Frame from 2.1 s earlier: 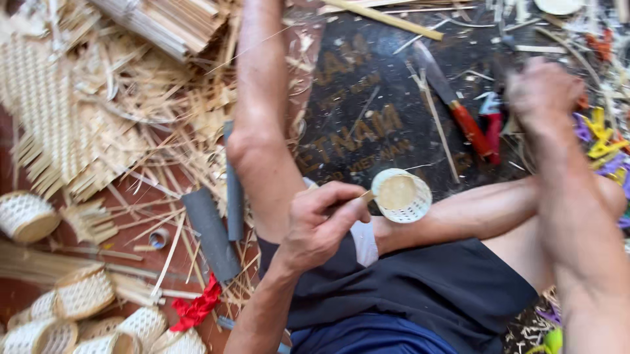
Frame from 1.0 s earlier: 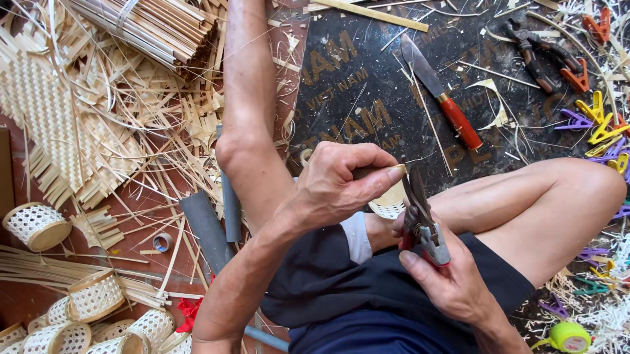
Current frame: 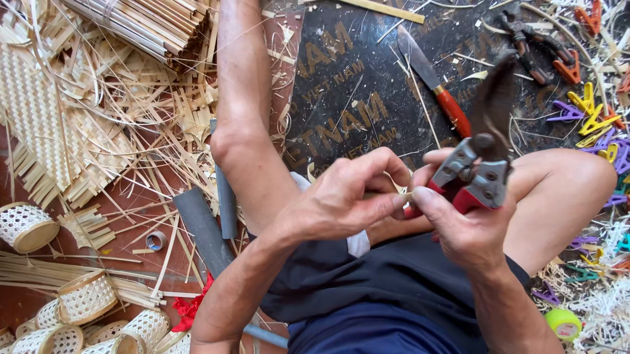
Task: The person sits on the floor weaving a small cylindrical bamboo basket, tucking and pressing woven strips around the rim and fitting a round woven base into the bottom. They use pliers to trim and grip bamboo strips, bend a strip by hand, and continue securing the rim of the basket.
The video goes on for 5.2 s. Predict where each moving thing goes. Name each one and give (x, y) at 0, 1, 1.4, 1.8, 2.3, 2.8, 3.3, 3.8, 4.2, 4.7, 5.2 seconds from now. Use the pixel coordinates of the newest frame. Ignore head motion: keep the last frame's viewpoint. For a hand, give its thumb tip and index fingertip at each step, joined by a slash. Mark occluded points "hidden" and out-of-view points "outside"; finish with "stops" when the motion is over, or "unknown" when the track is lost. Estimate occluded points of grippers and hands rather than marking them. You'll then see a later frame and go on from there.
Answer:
flat bamboo rim strip: (405, 197) (391, 164) (398, 178) (392, 180) (378, 166) (327, 155) (399, 194) (396, 195) (393, 177) stops
red-handled pruning shears: (479, 162) (454, 203) (431, 234) (427, 234) (470, 135) (484, 58) (486, 101) stops
left hand: (396, 195)/(400, 182) (383, 173)/(394, 160) (393, 184)/(396, 172) (390, 187)/(394, 171) (367, 170)/(380, 166) (206, 132)/(221, 136) (257, 179)/(269, 177) (372, 258)/(376, 247) (365, 236)/(375, 222) (376, 227)/(381, 215) (379, 222)/(376, 220)
right hand: (428, 200)/(439, 166) (431, 234)/(426, 183) (406, 260)/(406, 207) (406, 261)/(401, 213) (447, 158)/(457, 136) (472, 80)/(493, 49) (571, 228)/(547, 211) (414, 264)/(416, 247) (408, 240)/(411, 225) (409, 239)/(407, 223) (408, 236)/(404, 221)

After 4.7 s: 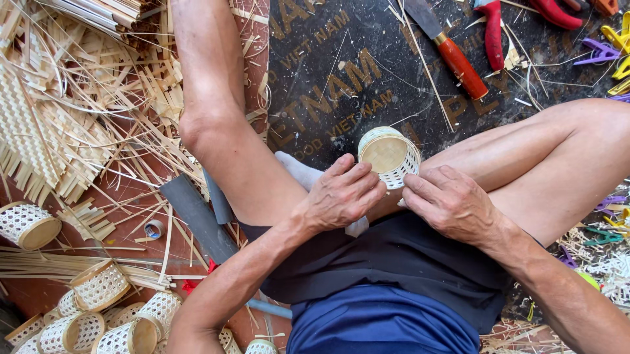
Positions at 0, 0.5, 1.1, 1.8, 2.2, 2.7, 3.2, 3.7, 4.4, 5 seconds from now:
small woven bamboo basket: (388, 157) (387, 158) (384, 158) (385, 154) (380, 156) (389, 151) (384, 153) (376, 159) (376, 156) (375, 151)
flat bamboo rim strip: (391, 137) (389, 139) (389, 139) (393, 138) (389, 138) (400, 142) (398, 141) (386, 140) (386, 149) (385, 154)
left hand: (374, 197)/(378, 184) (378, 190)/(375, 189) (377, 194)/(376, 188) (375, 189)/(375, 184) (373, 196)/(378, 184) (364, 179)/(373, 157) (366, 186)/(368, 170) (371, 200)/(378, 188) (370, 211)/(377, 193) (380, 207)/(381, 190)
right hand: (411, 208)/(408, 190) (409, 204)/(404, 189) (391, 207)/(391, 193) (402, 183)/(398, 182) (401, 175)/(396, 167) (376, 188)/(381, 177) (376, 191)/(382, 183) (390, 186)/(389, 177) (416, 206)/(402, 192) (419, 213)/(402, 197)

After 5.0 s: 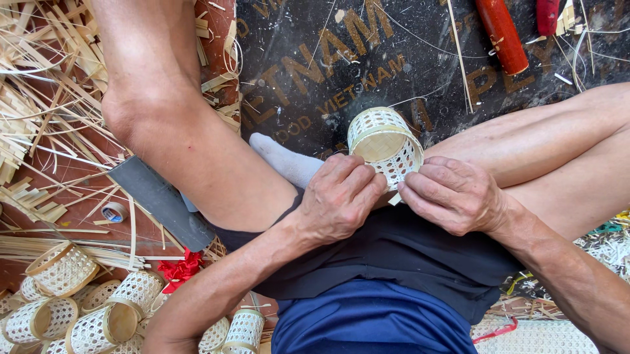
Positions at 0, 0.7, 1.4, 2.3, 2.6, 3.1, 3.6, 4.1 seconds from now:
small woven bamboo basket: (385, 147) (378, 151) (380, 145) (379, 137) (380, 138) (383, 137) stops
flat bamboo rim strip: (388, 131) (379, 137) (382, 128) (381, 116) stops
left hand: (379, 197)/(382, 179) (368, 199)/(374, 188) (364, 197)/(372, 182) (361, 184)/(372, 176) (360, 184)/(372, 176) (365, 181)/(370, 175) stops
right hand: (422, 202)/(405, 185) (416, 200)/(400, 185) (403, 205)/(387, 190) (410, 199)/(395, 183) (402, 197)/(389, 182) (395, 195)/(383, 180) (394, 182)/(385, 165) (402, 183)/(392, 169)

